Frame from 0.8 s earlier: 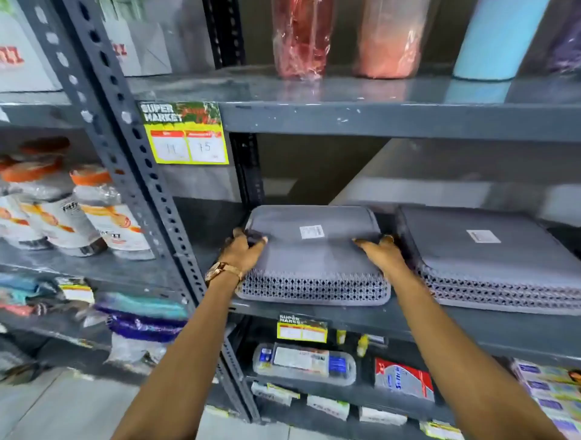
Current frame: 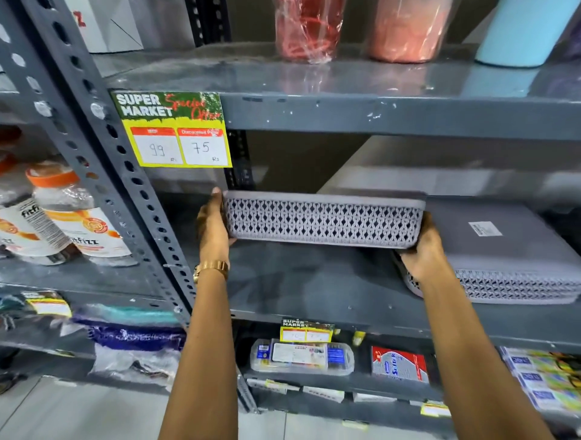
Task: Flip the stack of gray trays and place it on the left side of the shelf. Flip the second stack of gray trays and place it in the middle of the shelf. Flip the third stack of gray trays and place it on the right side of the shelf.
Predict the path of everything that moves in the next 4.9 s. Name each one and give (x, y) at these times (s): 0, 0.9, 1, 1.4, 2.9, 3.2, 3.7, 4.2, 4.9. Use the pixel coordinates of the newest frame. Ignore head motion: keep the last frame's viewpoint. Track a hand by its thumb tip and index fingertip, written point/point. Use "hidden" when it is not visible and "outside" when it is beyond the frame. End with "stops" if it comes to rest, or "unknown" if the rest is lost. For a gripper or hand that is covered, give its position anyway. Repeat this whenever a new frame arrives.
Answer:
stack of gray plastic trays: (322, 220) (295, 248) stops
stack of gray plastic trays: (495, 248) (495, 248) (495, 248) (491, 248) (501, 258) stops
left hand: (216, 192)/(230, 202) (308, 218)/(285, 196) (368, 212)/(356, 196) (452, 216)/(410, 221) outside outside outside outside outside/(575, 247)
right hand: (412, 212)/(394, 212) (429, 211)/(424, 205) (472, 195)/(462, 197) (556, 215)/(553, 227) outside outside outside outside outside

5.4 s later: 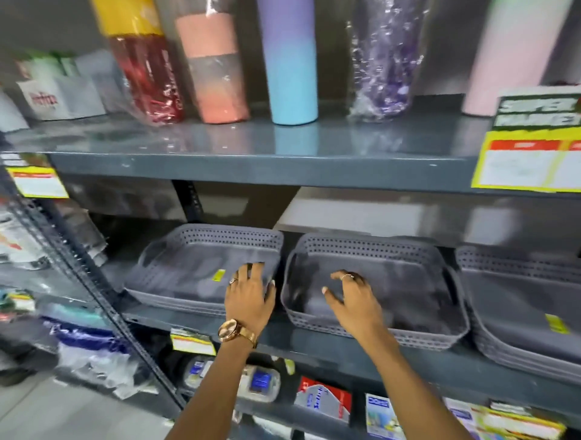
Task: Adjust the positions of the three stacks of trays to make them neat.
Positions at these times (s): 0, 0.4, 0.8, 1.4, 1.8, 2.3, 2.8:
stack of gray plastic trays: (207, 269) (207, 269) (223, 264) (214, 275) (212, 279) stops
stack of gray plastic trays: (374, 289) (374, 289) (369, 286) (371, 292) (371, 301) stops
stack of gray plastic trays: (527, 308) (527, 308) (571, 316) (577, 320) outside outside outside
left hand: (273, 282)/(262, 266) (304, 281)/(285, 246) (297, 288)/(300, 252) (294, 299)/(298, 261) (290, 303)/(296, 265) (290, 303)/(297, 258) (292, 299)/(295, 257)
right hand: (327, 288)/(334, 276) (456, 292)/(489, 276) (459, 302)/(464, 265) (463, 313)/(470, 269) (467, 322)/(471, 302) (472, 326)/(483, 284) (471, 326)/(484, 287)

